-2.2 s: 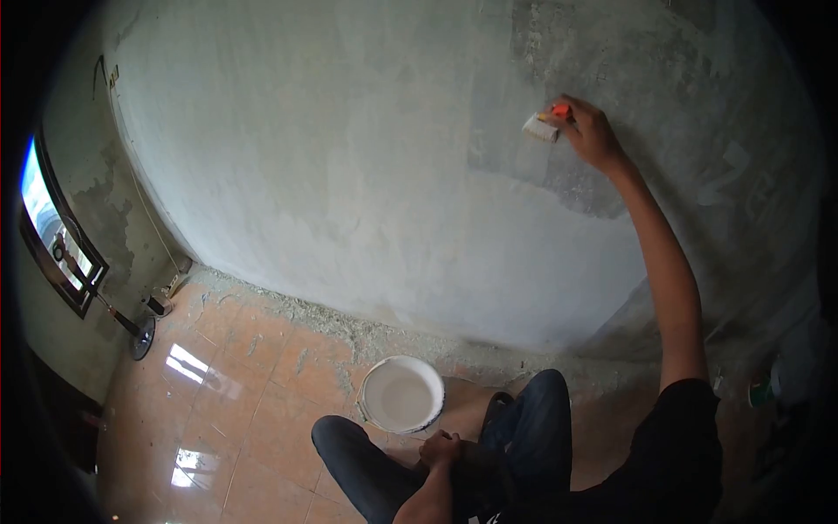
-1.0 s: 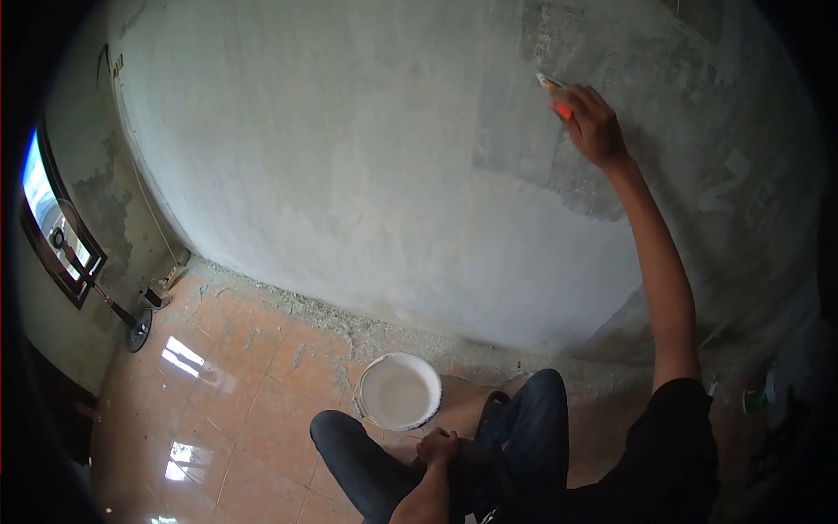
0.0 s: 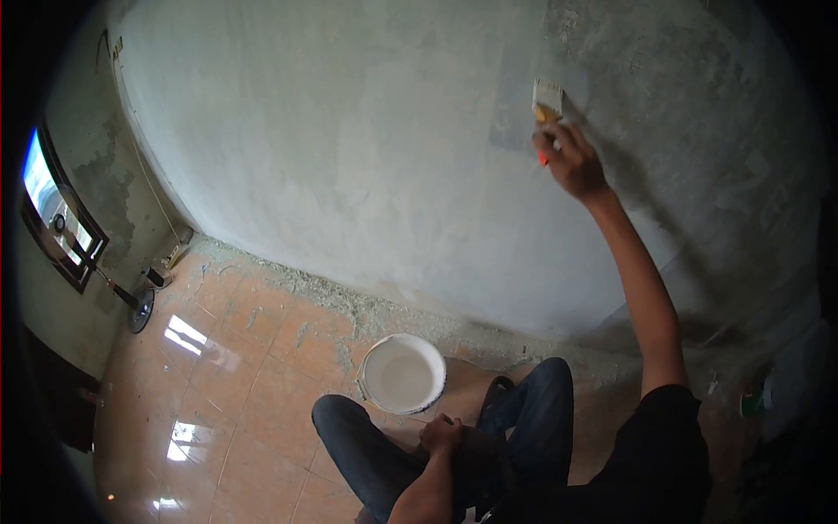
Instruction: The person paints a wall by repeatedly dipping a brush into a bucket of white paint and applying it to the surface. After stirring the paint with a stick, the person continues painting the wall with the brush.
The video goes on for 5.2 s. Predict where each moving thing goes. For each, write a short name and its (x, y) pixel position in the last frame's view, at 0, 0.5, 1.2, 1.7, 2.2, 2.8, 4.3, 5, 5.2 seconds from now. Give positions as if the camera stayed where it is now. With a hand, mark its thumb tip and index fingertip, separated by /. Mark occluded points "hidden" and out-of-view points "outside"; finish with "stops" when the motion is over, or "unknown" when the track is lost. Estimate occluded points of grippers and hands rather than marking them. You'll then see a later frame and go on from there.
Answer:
paintbrush with yellow and orange handle: (545, 117) (497, 138) (481, 220) (566, 86) (473, 342) (428, 381) (441, 377) (452, 388) (446, 384)
right hand: (546, 141)/(541, 138) (498, 140)/(506, 136) (480, 238)/(480, 237) (570, 107)/(570, 98) (485, 326)/(485, 329) (434, 375)/(437, 374) (453, 381)/(456, 378) (472, 399)/(468, 390) (467, 390)/(464, 382)

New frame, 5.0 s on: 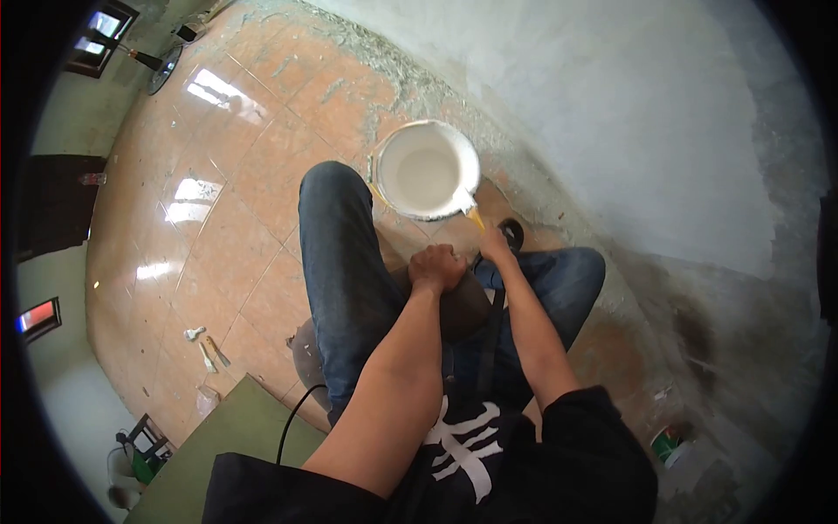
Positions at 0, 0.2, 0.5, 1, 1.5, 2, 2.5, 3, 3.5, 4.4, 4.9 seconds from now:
paintbrush with yellow and orange handle: (473, 214) (469, 206) (468, 204) (464, 200) (462, 197) (457, 203) (456, 199) (453, 203) (456, 209) (455, 207) (452, 202)
right hand: (487, 238)/(488, 225) (488, 226)/(489, 215) (483, 224)/(484, 214) (481, 220)/(483, 214) (480, 221)/(482, 218) (472, 224)/(477, 224) (467, 221)/(474, 220) (466, 225)/(473, 225) (464, 227)/(473, 229) (464, 227)/(473, 230) (462, 221)/(469, 224)

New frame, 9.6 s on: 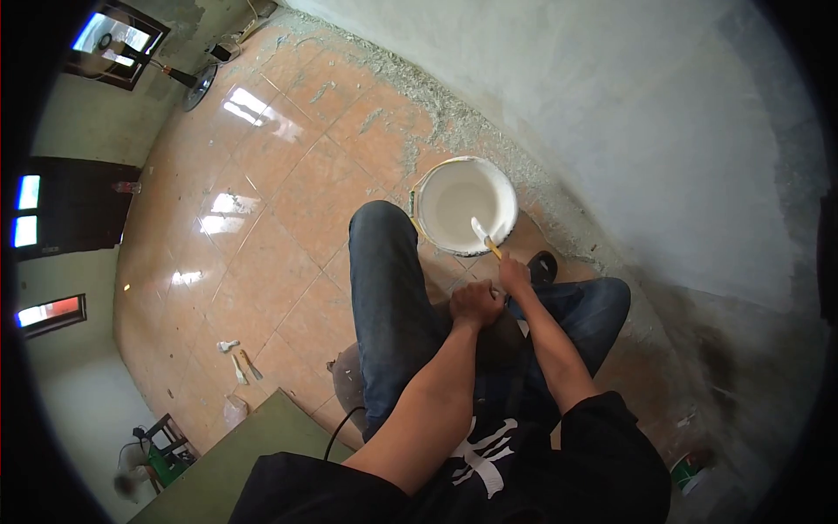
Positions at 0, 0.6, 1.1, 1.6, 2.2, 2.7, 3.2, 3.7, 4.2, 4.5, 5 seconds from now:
paintbrush with yellow and orange handle: (488, 242) (486, 238) (498, 225) (609, 160) hidden hidden hidden hidden hidden hidden hidden
right hand: (498, 262)/(505, 260) (499, 261)/(503, 259) (508, 244)/(511, 247) (624, 211)/(606, 200) unknown

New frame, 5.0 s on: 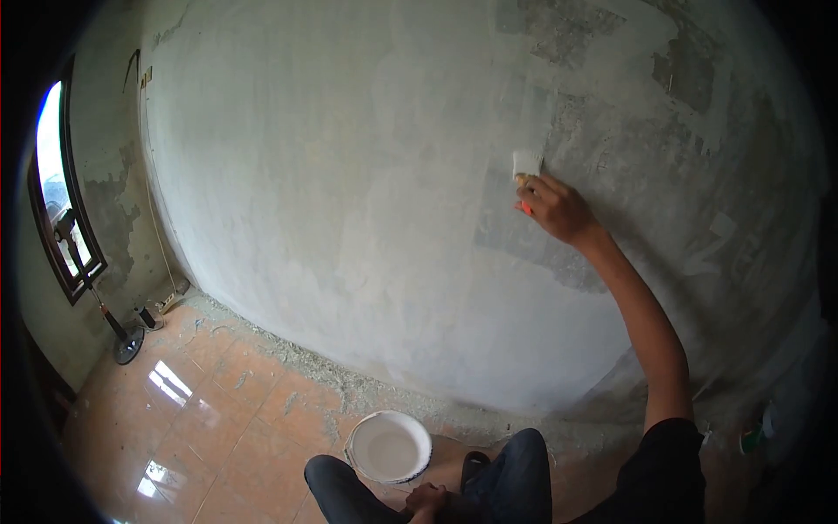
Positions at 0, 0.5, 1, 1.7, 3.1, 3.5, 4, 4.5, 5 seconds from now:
paintbrush with yellow and orange handle: (525, 182) (544, 169) (566, 124) (587, 114) (506, 165) (473, 289) (502, 176) (505, 258) (556, 188)
right hand: (521, 203)/(526, 194) (546, 172)/(552, 168) (566, 147)/(569, 137) (583, 134)/(589, 128) (499, 190)/(501, 185) (465, 312)/(471, 308) (493, 160)/(503, 163) (499, 295)/(502, 287) (559, 194)/(562, 191)

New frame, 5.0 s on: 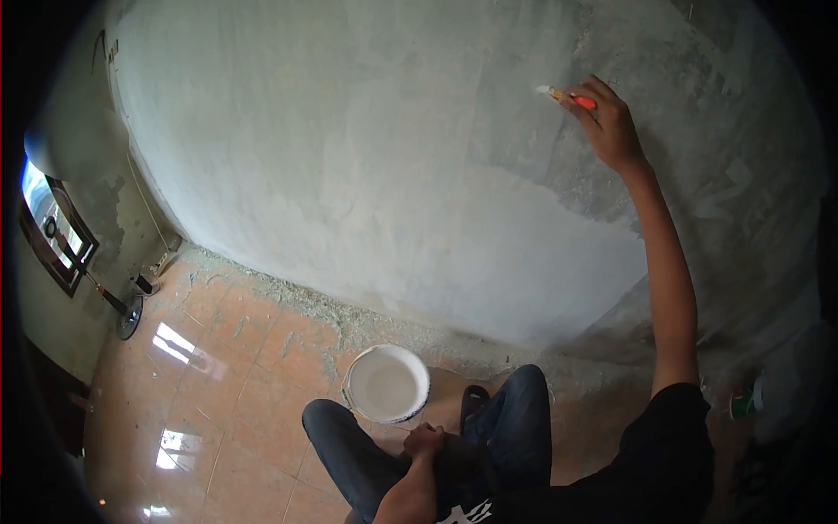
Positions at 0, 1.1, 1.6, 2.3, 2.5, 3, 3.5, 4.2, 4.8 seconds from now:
paintbrush with yellow and orange handle: (562, 96) (575, 104) (521, 202) (587, 132) (584, 145) (572, 198) (571, 164) (598, 111) (567, 183)
right hand: (566, 102)/(569, 99) (573, 118)/(579, 117) (519, 221)/(527, 216) (587, 155)/(585, 146) (580, 177)/(573, 165) (572, 221)/(571, 215) (575, 163)/(580, 157) (601, 135)/(598, 129) (573, 188)/(576, 179)

